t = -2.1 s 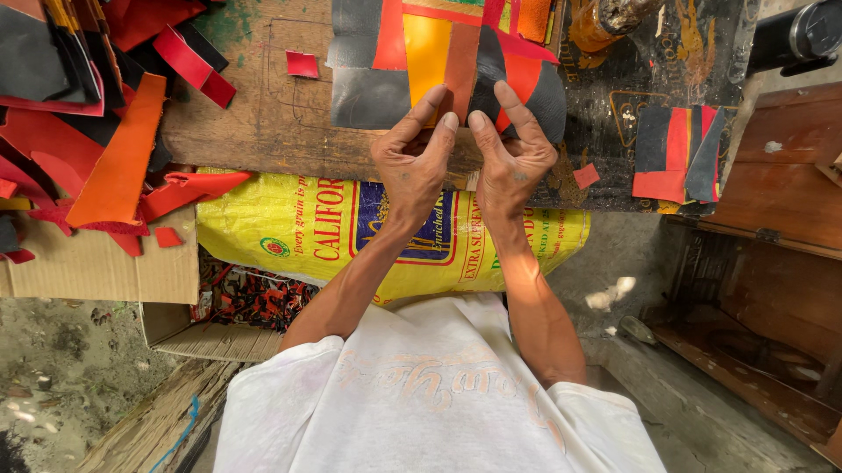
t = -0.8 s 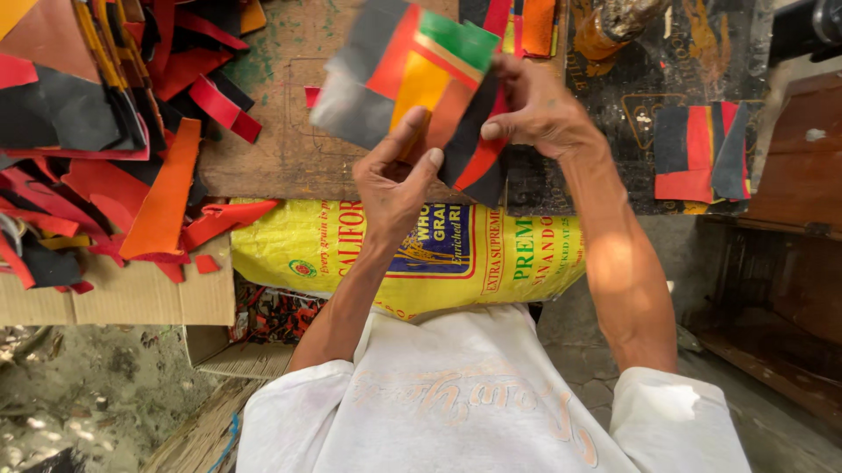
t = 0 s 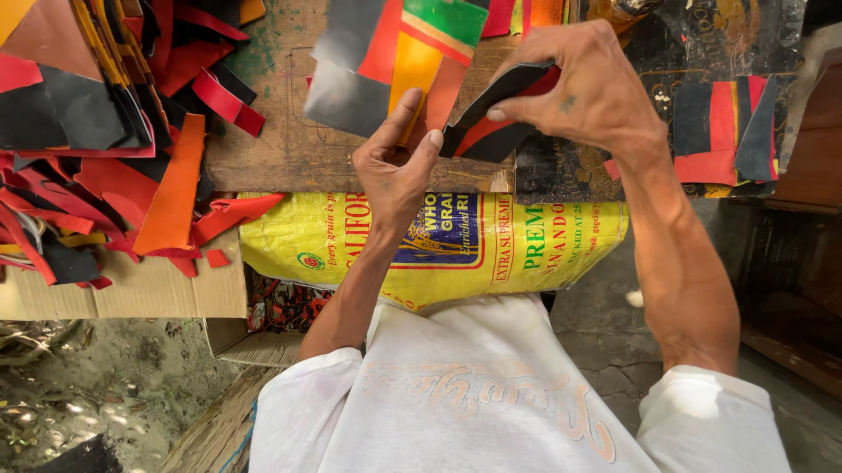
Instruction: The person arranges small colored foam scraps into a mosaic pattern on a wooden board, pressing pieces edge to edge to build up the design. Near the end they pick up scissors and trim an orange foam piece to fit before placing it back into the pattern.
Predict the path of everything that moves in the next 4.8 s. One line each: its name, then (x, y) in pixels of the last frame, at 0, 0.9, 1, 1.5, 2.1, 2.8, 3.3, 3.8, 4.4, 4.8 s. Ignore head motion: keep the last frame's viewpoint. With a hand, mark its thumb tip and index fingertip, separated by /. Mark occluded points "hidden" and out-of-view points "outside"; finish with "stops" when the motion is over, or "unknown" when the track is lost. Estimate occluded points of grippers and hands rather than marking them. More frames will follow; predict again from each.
large patchwork panel with black, orange, yellow and green pieces: (392, 66) (397, 83) (397, 84) (403, 92) (388, 92) (360, 111) (351, 112) (358, 113) (355, 118) (352, 123)
small patchwork panel with black, red and orange pieces: (497, 116) (504, 135) (503, 136) (494, 136) (468, 142) (449, 112) (449, 105) (451, 106) (453, 113) (448, 131)
left hand: (438, 136)/(412, 92) (434, 143)/(419, 108) (435, 143)/(420, 108) (438, 148)/(414, 110) (419, 150)/(394, 113) (350, 141)/(340, 108) (350, 148)/(340, 110) (354, 146)/(346, 110) (370, 160)/(357, 131) (408, 168)/(408, 137)
right hand: (500, 112)/(504, 78) (486, 113)/(491, 84) (486, 113)/(491, 84) (481, 115)/(486, 91) (466, 111)/(465, 56) (422, 167)/(421, 147) (418, 164)/(409, 128) (412, 160)/(417, 128) (450, 156)/(478, 107) (451, 155)/(482, 104)

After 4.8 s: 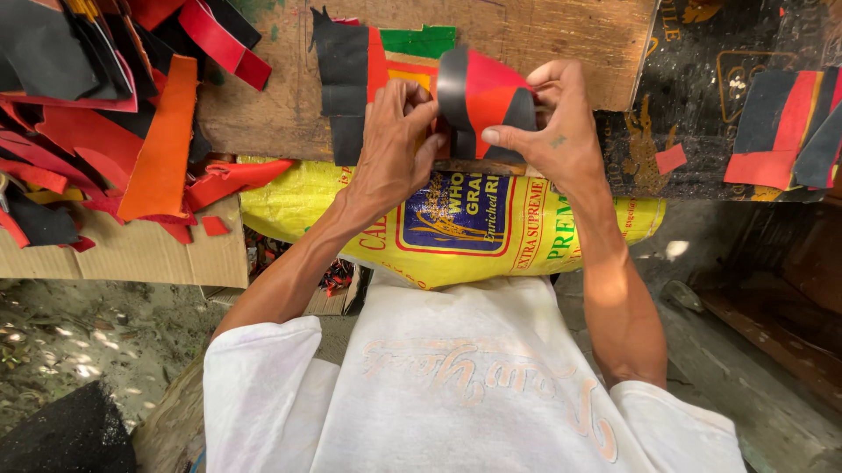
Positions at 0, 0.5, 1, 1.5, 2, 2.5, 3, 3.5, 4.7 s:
small patchwork panel with black, red and orange pieces: (487, 102) (499, 87) (499, 85) (511, 82) (505, 78) stops
left hand: (438, 144)/(443, 109) (439, 145)/(442, 108) (447, 142)/(443, 105) (448, 143)/(446, 102) (442, 138)/(446, 103) (451, 141)/(443, 100) (449, 141)/(442, 101) (451, 137)/(442, 99) (450, 119)/(441, 94)
right hand: (488, 133)/(530, 73) (474, 138)/(541, 51) (479, 141)/(502, 82) (480, 126)/(490, 89) (476, 121)/(487, 86) (474, 119)/(484, 86) (473, 114)/(485, 85) stops

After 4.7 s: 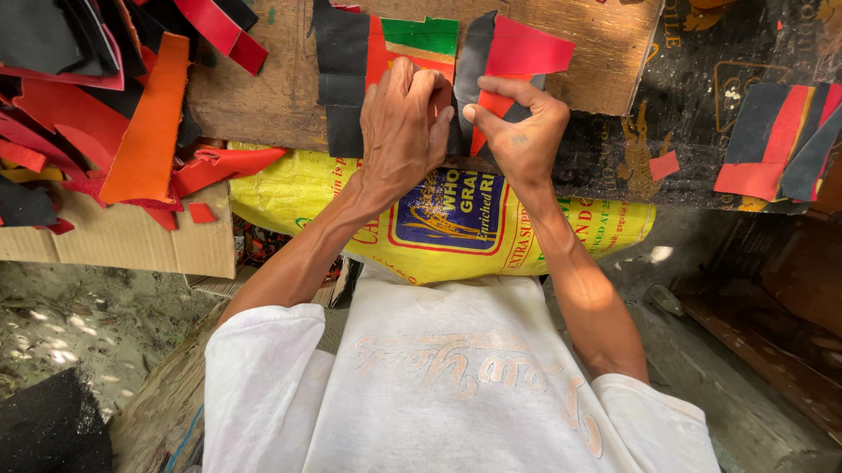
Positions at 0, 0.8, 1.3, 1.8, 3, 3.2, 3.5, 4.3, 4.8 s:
large patchwork panel with black, orange, yellow and green pieces: (379, 76) (381, 76) (381, 76) (390, 102) (415, 120) (414, 123) (417, 129) (409, 130) (408, 126)
small patchwork panel with black, red and orange pieces: (505, 74) (503, 72) (502, 69) (505, 77) (519, 137) stops
left hand: (448, 113)/(440, 88) (450, 114)/(453, 92) (450, 114)/(454, 89) (444, 80)/outside (467, 121)/(502, 73) (464, 129)/(500, 84) (462, 132)/(496, 88) (465, 129)/(501, 77) (465, 123)/(497, 67)
right hand: (470, 109)/(484, 82) (468, 108)/(481, 79) (476, 93)/(492, 69) (478, 89)/(493, 70) (499, 131)/(505, 93) (496, 135)/(506, 90) (494, 134)/(510, 85) (491, 126)/(502, 77) (480, 121)/(498, 74)

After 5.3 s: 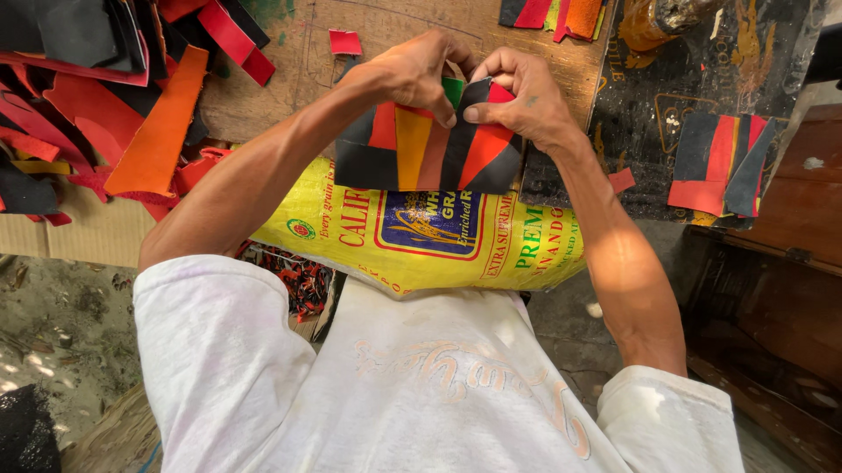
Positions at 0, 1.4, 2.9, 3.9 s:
left hand: (451, 125)/(474, 86) (458, 96)/(478, 66) (451, 106)/(478, 60) (455, 106)/(473, 59)
right hand: (459, 118)/(470, 82) (468, 97)/(479, 61) (468, 99)/(478, 57) (461, 117)/(469, 53)

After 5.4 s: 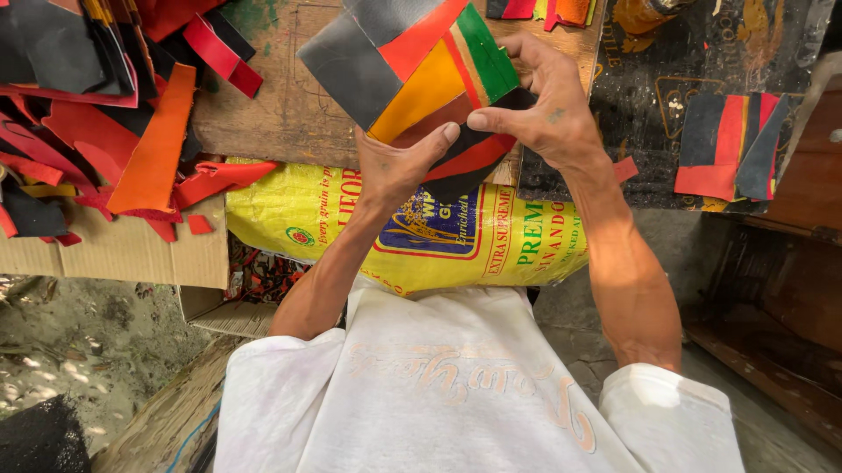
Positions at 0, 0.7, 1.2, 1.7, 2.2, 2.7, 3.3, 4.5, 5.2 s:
large patchwork panel with black, orange, yellow and green pieces: (405, 72) (371, 70) (397, 71) (384, 78) (384, 77) (378, 90) (381, 84) (371, 69) (371, 69)
small patchwork panel with black, red and orange pieces: (476, 147) (461, 89) (510, 76) (505, 80) (512, 78) (505, 80) (506, 76) (482, 73) (482, 73)
small red square scrap: (321, 49) (321, 49) (321, 49) hidden hidden hidden hidden (315, 40) (459, 113)
left hand: (453, 128)/(442, 96) (409, 115)/(407, 119) (445, 120)/(429, 101) (440, 121)/(431, 114) (440, 128)/(433, 112) (444, 127)/(437, 110) (445, 125)/(439, 112) (316, 58)/(303, 40) (447, 122)/(444, 122)
right hand: (470, 121)/(481, 54) (474, 163)/(482, 153) (473, 124)/(490, 96) (462, 130)/(501, 89) (473, 127)/(505, 85) (462, 124)/(493, 84) (463, 128)/(481, 102) (500, 142)/(512, 105) (476, 151)/(482, 131)

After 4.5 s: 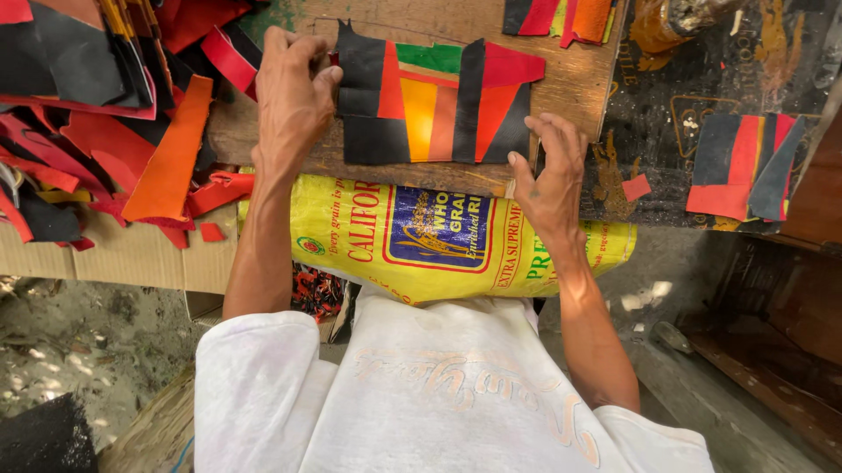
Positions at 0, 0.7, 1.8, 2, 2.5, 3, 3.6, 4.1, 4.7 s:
small red square scrap: (334, 59) (474, 134) hidden hidden hidden hidden hidden hidden hidden
left hand: (332, 72)/(320, 54) (461, 139)/(458, 138) (485, 130)/(470, 137) (487, 124)/(478, 124) (490, 116)/(477, 120) (476, 105)/(463, 104) (485, 97)/(474, 97) (491, 99)/(482, 96) (492, 104)/(483, 101)
right hand: (513, 159)/(527, 124) (489, 167)/(496, 147) (493, 163)/(491, 148) stops

